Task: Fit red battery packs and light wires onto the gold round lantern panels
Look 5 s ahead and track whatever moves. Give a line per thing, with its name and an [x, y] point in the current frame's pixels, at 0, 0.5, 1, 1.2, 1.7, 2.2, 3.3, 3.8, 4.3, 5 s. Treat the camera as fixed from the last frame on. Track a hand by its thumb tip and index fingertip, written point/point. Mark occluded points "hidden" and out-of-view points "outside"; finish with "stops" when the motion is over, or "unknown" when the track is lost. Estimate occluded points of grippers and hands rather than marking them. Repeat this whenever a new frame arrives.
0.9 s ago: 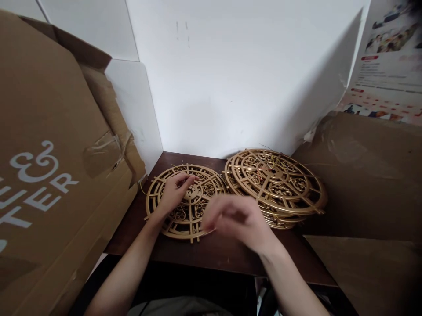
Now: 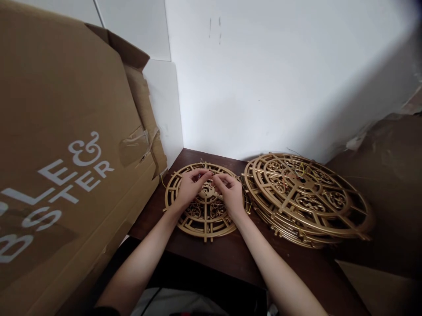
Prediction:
red battery pack with thin wire: [197, 178] [205, 185] [204, 183] [200, 180] [199, 180] [199, 180] [197, 179] [198, 179] [206, 179] [209, 180]
left hand: [212, 174]/[212, 175] [220, 184]/[219, 185] [218, 182]/[218, 183] [216, 178]/[216, 177] [216, 178]/[214, 179] [215, 178]/[213, 180] [213, 175]/[212, 177] [214, 177]/[211, 179] [215, 179]/[213, 170] [218, 183]/[216, 177]
right hand: [213, 178]/[213, 179] [220, 177]/[221, 175] [229, 173]/[230, 172] [223, 176]/[224, 176] [215, 181]/[214, 181] [217, 180]/[217, 180] stops

